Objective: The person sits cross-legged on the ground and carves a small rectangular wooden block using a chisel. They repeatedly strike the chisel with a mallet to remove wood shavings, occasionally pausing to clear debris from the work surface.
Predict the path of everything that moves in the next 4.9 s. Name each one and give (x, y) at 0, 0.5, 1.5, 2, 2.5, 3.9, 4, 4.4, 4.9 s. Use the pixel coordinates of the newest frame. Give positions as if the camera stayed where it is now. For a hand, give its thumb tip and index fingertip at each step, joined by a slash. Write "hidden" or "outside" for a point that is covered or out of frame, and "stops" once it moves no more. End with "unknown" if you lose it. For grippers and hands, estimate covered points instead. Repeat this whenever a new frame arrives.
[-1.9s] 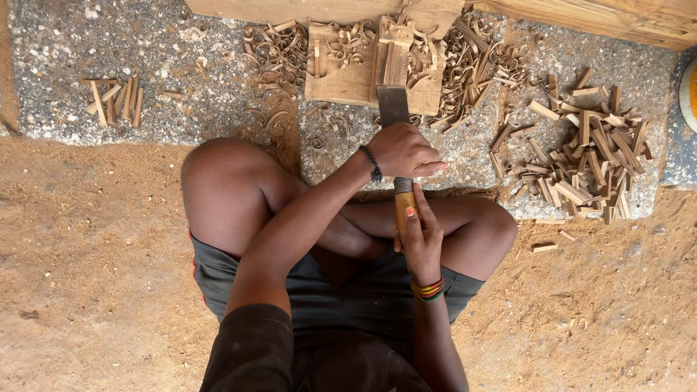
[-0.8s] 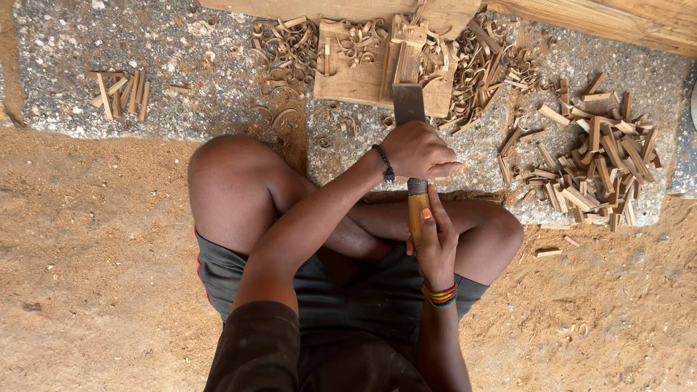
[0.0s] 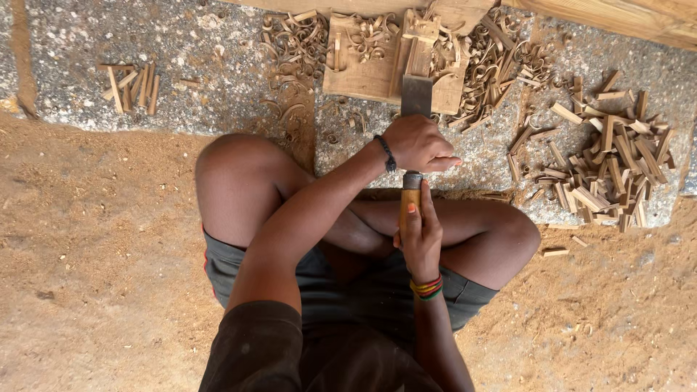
wide chisel with wooden handle: (413, 168) (414, 153) (444, 149) (441, 169) (443, 167) (427, 174) (431, 176) (431, 178) (423, 178)
left hand: (457, 163)/(436, 158) (461, 150)/(441, 145) (440, 117)/(437, 108) (412, 91)/(410, 77) (409, 90)/(412, 47) (411, 90)/(403, 35) (415, 93)/(407, 29) (467, 188)/(473, 155) (460, 179)/(434, 169)
right hand: (412, 204)/(423, 180) (412, 185)/(425, 163) (443, 196)/(448, 170) (436, 208)/(446, 187) (440, 208)/(450, 187) (431, 214)/(438, 191) (433, 217)/(440, 197) (437, 221)/(444, 195) unknown

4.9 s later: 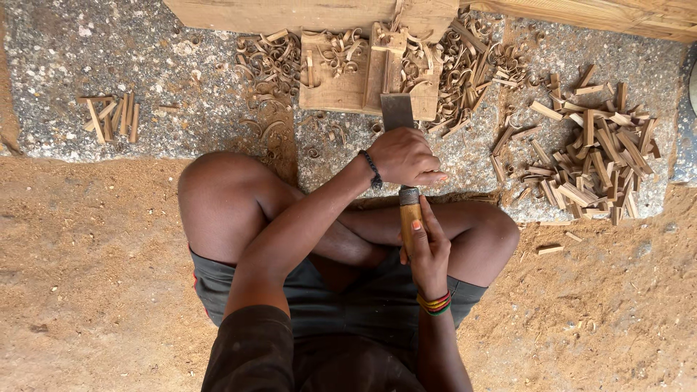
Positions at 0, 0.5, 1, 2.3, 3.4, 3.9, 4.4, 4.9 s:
wide chisel with wooden handle: (407, 182) (407, 179) (399, 171) (401, 147) (411, 186) (408, 183) (398, 179) (402, 179)
left hand: (443, 181)/(418, 173) (443, 176)/(414, 171) (437, 163)/(409, 160) (438, 137)/(439, 119) (449, 180)/(425, 177) (447, 175)/(424, 171) (436, 173)/(422, 169) (440, 165)/(411, 166)

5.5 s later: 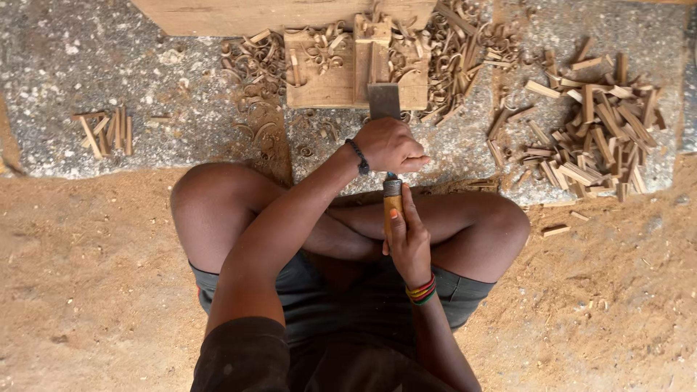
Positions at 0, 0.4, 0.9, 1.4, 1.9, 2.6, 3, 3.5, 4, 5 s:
wide chisel with wooden handle: (391, 174) (390, 163) (390, 139) (402, 149) (405, 177) (405, 172) (404, 174) (394, 181) (390, 177) (384, 150)
left hand: (427, 162)/(406, 161) (429, 152)/(398, 152) (431, 131)/(403, 129) (422, 146)/(427, 127) (378, 99)/(374, 74) (369, 92)/(374, 55) (403, 115)/(393, 56) (433, 178)/(403, 172) (429, 170)/(398, 165) (426, 137)/(397, 137)
right hand: (394, 211)/(404, 186) (391, 199)/(402, 172) (389, 171)/(401, 146) (407, 189)/(413, 164) (408, 219)/(418, 196) (408, 213)/(417, 191) (406, 216)/(416, 193) (399, 220)/(405, 194) (397, 215)/(404, 190) (382, 186)/(391, 163)

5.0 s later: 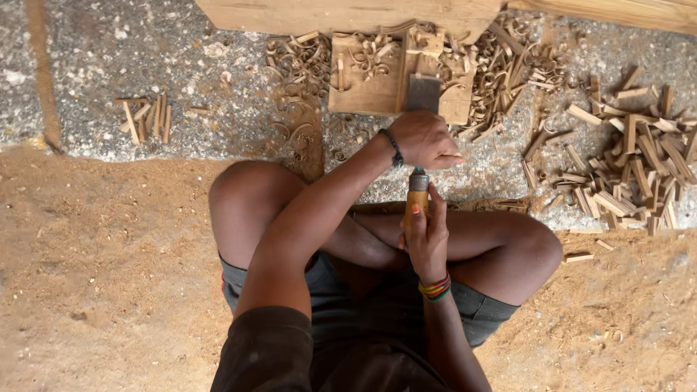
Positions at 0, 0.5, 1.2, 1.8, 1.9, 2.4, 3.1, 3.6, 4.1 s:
wide chisel with wooden handle: (419, 167) (428, 156) (472, 190) (438, 195) (436, 195) (425, 186) (426, 168) (430, 158) (476, 182)
small rectangular wooden block: (426, 64) (426, 64) (426, 64) (426, 64) (426, 64) (426, 64) (426, 64) (428, 72) (430, 80)
left hand: (463, 157)/(433, 154) (470, 150)/(442, 143) (456, 151)/(453, 129) (473, 194)/(443, 185) (472, 193)/(443, 185) (467, 179)/(439, 173) (464, 166)/(436, 160) (468, 161)/(445, 148) (435, 118)/(434, 96)
right hand: (416, 204)/(426, 181) (425, 189)/(433, 169) (472, 239)/(475, 214) (447, 237)/(451, 212) (446, 239)/(449, 211) (428, 228)/(435, 204) (427, 209)/(436, 186) (430, 200)/(439, 176) (468, 223)/(477, 203)

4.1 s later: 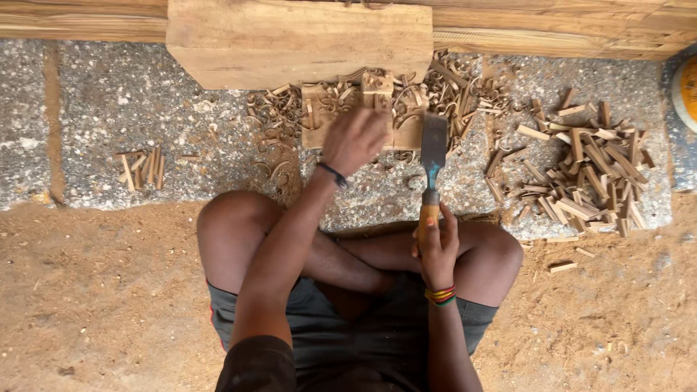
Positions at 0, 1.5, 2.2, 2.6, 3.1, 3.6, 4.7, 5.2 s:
wide chisel with wooden handle: (431, 183) (405, 206) (401, 202) (394, 202) (401, 201) (428, 211) (407, 203) (395, 203)
left hand: (389, 135)/(384, 117) (442, 211)/(434, 191) (438, 197)/(408, 196) (430, 192)/(407, 195) (436, 189)/(414, 192) (403, 144)/(392, 123) (431, 187)/(435, 143) (428, 192)/(405, 194)
right hand: (431, 220)/(437, 202) (413, 239)/(416, 220) (411, 236)/(414, 216) (398, 236)/(404, 216) (411, 233)/(414, 214) (437, 250)/(440, 232) (417, 240)/(420, 223) (405, 238)/(408, 221)

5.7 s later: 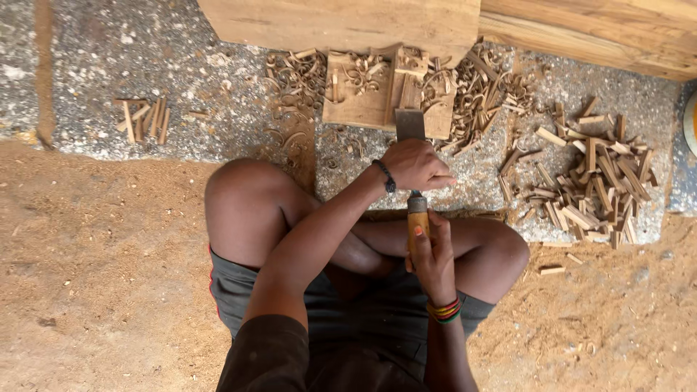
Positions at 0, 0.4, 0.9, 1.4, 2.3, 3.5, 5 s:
wide chisel with wooden handle: (416, 192) (411, 184) (412, 171) (411, 159) (448, 172) (447, 198) (412, 189)
left hand: (451, 183)/(424, 182) (447, 177)/(416, 174) (448, 166)/(419, 163) (450, 156)/(422, 156) (438, 160)/(442, 147) (421, 130)/(419, 85) (455, 190)/(428, 181)
right hand: (419, 230)/(424, 213) (411, 220)/(418, 205) (411, 207)/(418, 192) (410, 199)/(416, 184) (444, 218)/(447, 202) (449, 237)/(452, 222) (412, 227)/(417, 213)

